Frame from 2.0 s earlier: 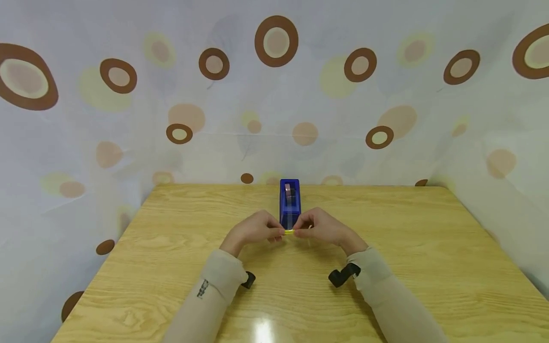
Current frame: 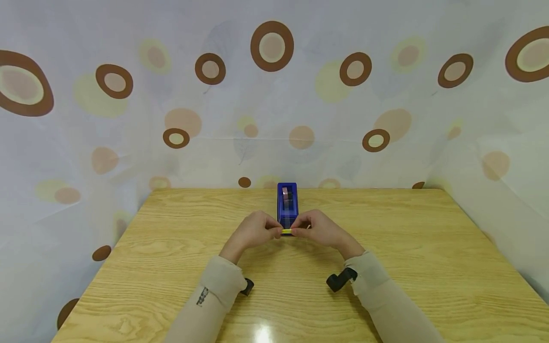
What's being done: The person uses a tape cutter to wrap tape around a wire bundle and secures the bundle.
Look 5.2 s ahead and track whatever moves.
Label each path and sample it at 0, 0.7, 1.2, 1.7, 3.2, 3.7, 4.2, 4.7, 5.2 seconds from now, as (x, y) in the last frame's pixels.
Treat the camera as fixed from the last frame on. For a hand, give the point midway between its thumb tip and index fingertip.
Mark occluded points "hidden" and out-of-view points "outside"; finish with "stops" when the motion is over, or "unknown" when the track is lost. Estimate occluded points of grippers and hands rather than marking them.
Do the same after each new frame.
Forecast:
left hand: (288, 230) (286, 229) (288, 226) (289, 225) (289, 223) (289, 222) (290, 223) (290, 223) (288, 218)

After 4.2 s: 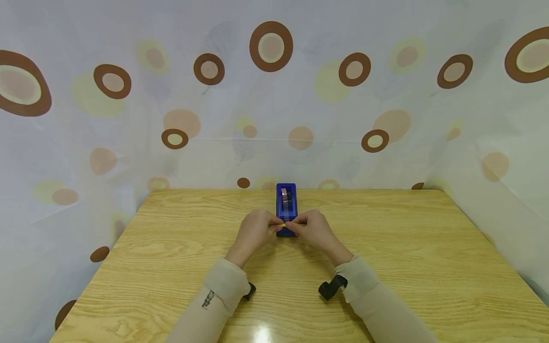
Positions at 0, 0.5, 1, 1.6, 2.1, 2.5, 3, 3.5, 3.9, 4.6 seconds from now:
left hand: (289, 223) (289, 224) (287, 219) (288, 208) (291, 211) (290, 213) stops

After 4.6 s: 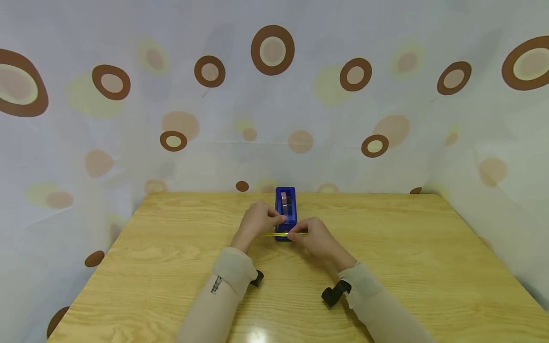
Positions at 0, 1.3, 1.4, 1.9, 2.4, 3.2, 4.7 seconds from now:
yellow wire bundle: (286, 234) (290, 223) (290, 223) (291, 221) (293, 219) (291, 216) (293, 222)
clear tape strip: (286, 232) (290, 222) stops
right hand: (294, 234) (298, 223) (298, 222) (298, 220) (301, 218) (298, 215) (301, 221)

